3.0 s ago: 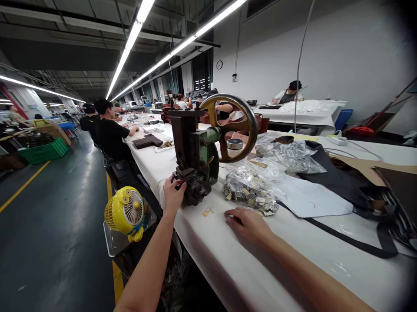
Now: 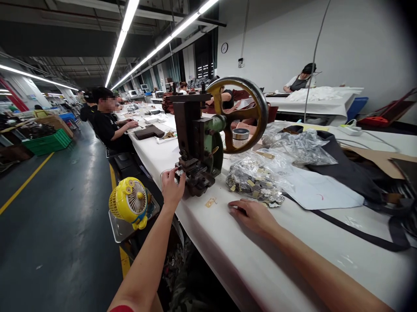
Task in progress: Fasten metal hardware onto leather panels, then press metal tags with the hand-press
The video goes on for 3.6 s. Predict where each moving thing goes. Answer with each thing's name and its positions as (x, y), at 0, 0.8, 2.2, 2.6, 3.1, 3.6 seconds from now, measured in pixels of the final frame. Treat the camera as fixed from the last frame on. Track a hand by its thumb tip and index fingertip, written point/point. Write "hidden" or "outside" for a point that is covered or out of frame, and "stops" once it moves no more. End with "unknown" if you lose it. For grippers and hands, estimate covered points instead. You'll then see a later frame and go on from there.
small metal tag: (179, 172) (179, 173) (180, 173) (183, 173) (183, 177) outside
left hand: (183, 174)/(179, 168) (186, 177)/(185, 171) (182, 172)/(181, 172) (184, 173)/(183, 172) (182, 182)/(182, 183) outside

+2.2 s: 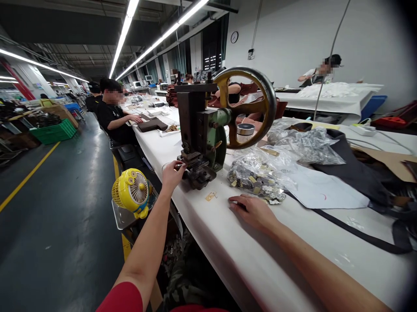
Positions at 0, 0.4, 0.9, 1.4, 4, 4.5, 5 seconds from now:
small metal tag: (182, 166) (185, 166) (185, 169) outside hidden hidden hidden
small metal tag: hidden hidden hidden hidden (243, 207) (237, 213) (239, 205)
left hand: (184, 165)/(183, 164) (186, 166)/(185, 165) (183, 174)/(183, 176) outside unknown
right hand: (233, 203)/(229, 200) (233, 202)/(229, 200) (235, 203)/(229, 202) (238, 208)/(233, 205) (249, 209)/(247, 209) (247, 219)/(250, 216) (241, 200)/(240, 206)

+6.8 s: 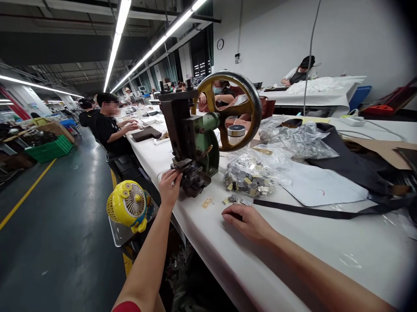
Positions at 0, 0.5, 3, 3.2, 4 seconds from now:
small metal tag: hidden hidden hidden (228, 197) (207, 215)
right hand: (225, 215)/(222, 218) (225, 216)/(222, 217) (227, 164)/(224, 163) (231, 204)/(229, 203) (209, 212)/(208, 216)

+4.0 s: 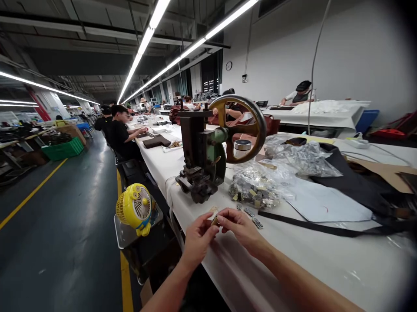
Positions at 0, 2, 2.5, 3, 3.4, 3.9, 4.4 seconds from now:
small metal tag: (214, 219) (187, 181) (186, 182) hidden hidden hidden hidden
small metal tag: hidden hidden hidden hidden (243, 220) (222, 213) (200, 206)
left hand: (216, 225)/(214, 215) (191, 185)/(189, 177) (190, 181)/(187, 179) unknown

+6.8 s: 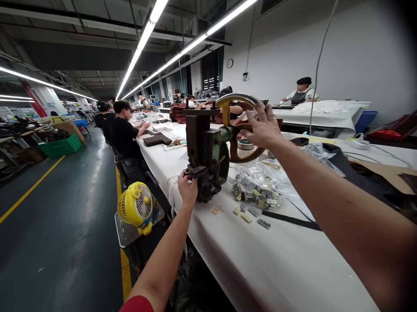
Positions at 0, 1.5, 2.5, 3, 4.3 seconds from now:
small metal tag: hidden (185, 181) outside hidden hidden
small metal tag: hidden (236, 210) (246, 207) (251, 206) (193, 178)
right hand: (239, 134)/(247, 113) (244, 215)/(239, 211) unknown

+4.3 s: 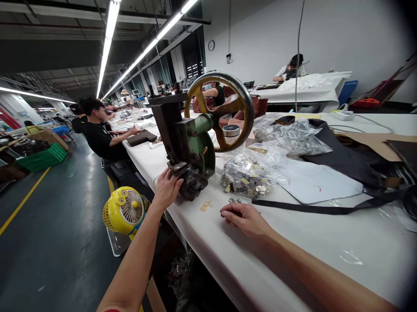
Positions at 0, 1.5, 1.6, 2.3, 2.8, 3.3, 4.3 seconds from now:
yellow spoked press handwheel: (219, 112) (221, 112) (222, 122) (218, 113) stops
small metal tag: hidden hidden hidden (231, 205) (221, 212) (215, 216) (174, 174)
left hand: (181, 179)/(183, 171) (175, 174)/(176, 176) unknown
right hand: (223, 211)/(221, 215) (214, 125)/(229, 102) (216, 148)/(224, 129) (233, 215)/(236, 213) (223, 205)/(222, 210) (216, 212)/(216, 217) (215, 222)/(217, 224)

